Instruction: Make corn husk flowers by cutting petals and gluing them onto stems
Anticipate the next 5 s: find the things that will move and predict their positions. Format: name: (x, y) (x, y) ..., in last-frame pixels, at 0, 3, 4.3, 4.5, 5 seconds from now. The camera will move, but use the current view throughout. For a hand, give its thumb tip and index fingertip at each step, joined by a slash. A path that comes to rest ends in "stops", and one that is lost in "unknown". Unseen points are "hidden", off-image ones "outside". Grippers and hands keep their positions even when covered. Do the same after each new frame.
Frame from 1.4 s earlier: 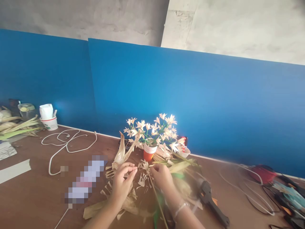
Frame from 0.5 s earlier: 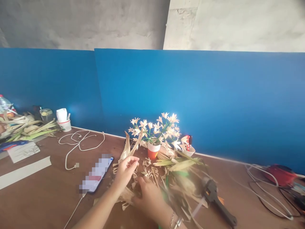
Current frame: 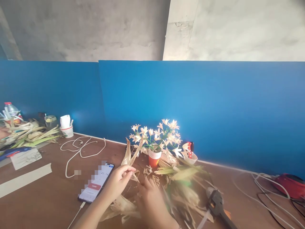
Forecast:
scissors: (140, 184) (149, 192) (156, 170) (151, 171) (159, 191)
small corn husk piece: (134, 175) (139, 179) (141, 170) (143, 172) (140, 173)
left hand: (132, 172)/(136, 171) (144, 174)/(145, 179) (143, 168)/(142, 178) (144, 169)/(141, 177) (142, 171)/(139, 177)
right hand: (139, 194)/(136, 192) (141, 205)/(145, 203) (150, 176)/(153, 178) (149, 182)/(150, 182) (159, 202)/(159, 197)

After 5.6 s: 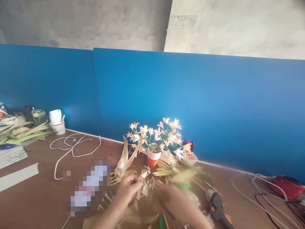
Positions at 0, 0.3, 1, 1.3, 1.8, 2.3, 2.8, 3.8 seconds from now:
scissors: (161, 201) (162, 204) (152, 176) (157, 174) (152, 174) (154, 176) (151, 174) (149, 181)
small corn husk piece: (142, 177) (145, 187) (142, 183) (144, 183) (144, 182) (142, 179) (147, 182) (137, 176)
left hand: (145, 181)/(138, 188) (148, 191)/(142, 193) (146, 184)/(143, 185) (148, 183)/(145, 188) (149, 181)/(141, 188) (145, 179)/(146, 184) (151, 180)/(144, 190) (142, 173)/(137, 181)
right hand: (158, 208)/(157, 206) (157, 209)/(156, 204) (146, 189)/(146, 187) (152, 185)/(152, 180) (155, 191)/(149, 179) (151, 189)/(148, 179) (155, 191)/(150, 178) (143, 191)/(144, 191)

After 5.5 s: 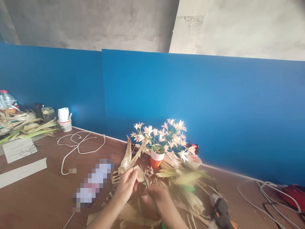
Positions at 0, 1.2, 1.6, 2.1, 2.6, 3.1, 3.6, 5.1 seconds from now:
left hand: (139, 169)/(138, 179) (140, 170)/(138, 182) (144, 177)/(140, 187) (144, 176)/(140, 186) (143, 176)/(138, 185) (141, 174)/(137, 180) (141, 174)/(136, 179) (143, 175)/(140, 180)

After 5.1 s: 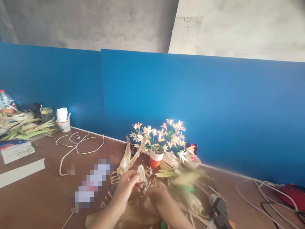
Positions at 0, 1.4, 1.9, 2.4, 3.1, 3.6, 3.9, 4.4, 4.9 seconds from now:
scissors: hidden (147, 188) (148, 190) (149, 189) (148, 189) (148, 189) (148, 189) (158, 176) (160, 175)
small corn husk piece: (142, 174) (143, 174) (142, 174) (144, 177) (145, 178) (144, 179) (144, 178) (143, 177) (148, 188)
left hand: (141, 175)/(139, 180) (144, 175)/(141, 179) (143, 173)/(140, 175) (144, 176)/(140, 180) (145, 178)/(142, 181) (145, 179)/(143, 182) (145, 179)/(143, 182) (142, 177)/(141, 177) (150, 183)/(148, 189)

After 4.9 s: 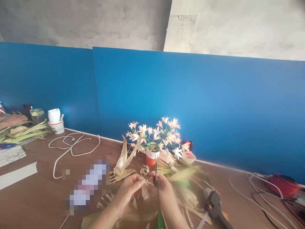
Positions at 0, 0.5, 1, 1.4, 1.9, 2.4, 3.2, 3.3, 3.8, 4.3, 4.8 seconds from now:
scissors: (156, 173) (153, 176) (153, 176) (153, 177) (147, 182) (144, 181) stops
small corn husk piece: (144, 186) (143, 193) (140, 184) (142, 179) (135, 170) stops
left hand: (147, 181)/(144, 187) (147, 185)/(142, 191) (144, 179)/(141, 184) (148, 182)/(144, 186) (138, 173)/(136, 179) (140, 175)/(138, 181) stops
right hand: (147, 182)/(150, 177) (157, 190)/(151, 183) (155, 190)/(150, 185) (144, 185)/(148, 182) (141, 193)/(141, 191) (140, 194)/(140, 194) (140, 194)/(139, 194) (140, 193)/(140, 194) (140, 196)/(141, 196) stops

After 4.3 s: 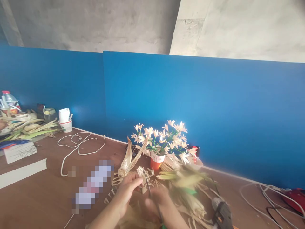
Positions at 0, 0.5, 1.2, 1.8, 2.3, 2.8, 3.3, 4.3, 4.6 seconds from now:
scissors: (148, 186) (148, 186) (149, 188) (150, 190) (152, 187) (150, 190) (150, 191) (152, 194) (154, 198)
small corn husk piece: (141, 174) (141, 174) (141, 177) (142, 179) (144, 177) (144, 178) (145, 179) (144, 180) (142, 180)
left hand: (145, 179)/(144, 183) (144, 178)/(143, 184) (144, 182)/(142, 186) (144, 183)/(142, 188) (145, 183)/(143, 187) (145, 183)/(144, 187) (145, 185)/(144, 188) (141, 173)/(139, 171) (140, 173)/(140, 177)
right hand: (145, 201)/(145, 201) (145, 199)/(144, 201) (147, 206)/(144, 204) (147, 207)/(152, 212) (149, 202)/(149, 203) (147, 205)/(147, 207) (145, 209)/(146, 208) (148, 209)/(148, 212) (152, 212)/(151, 215)

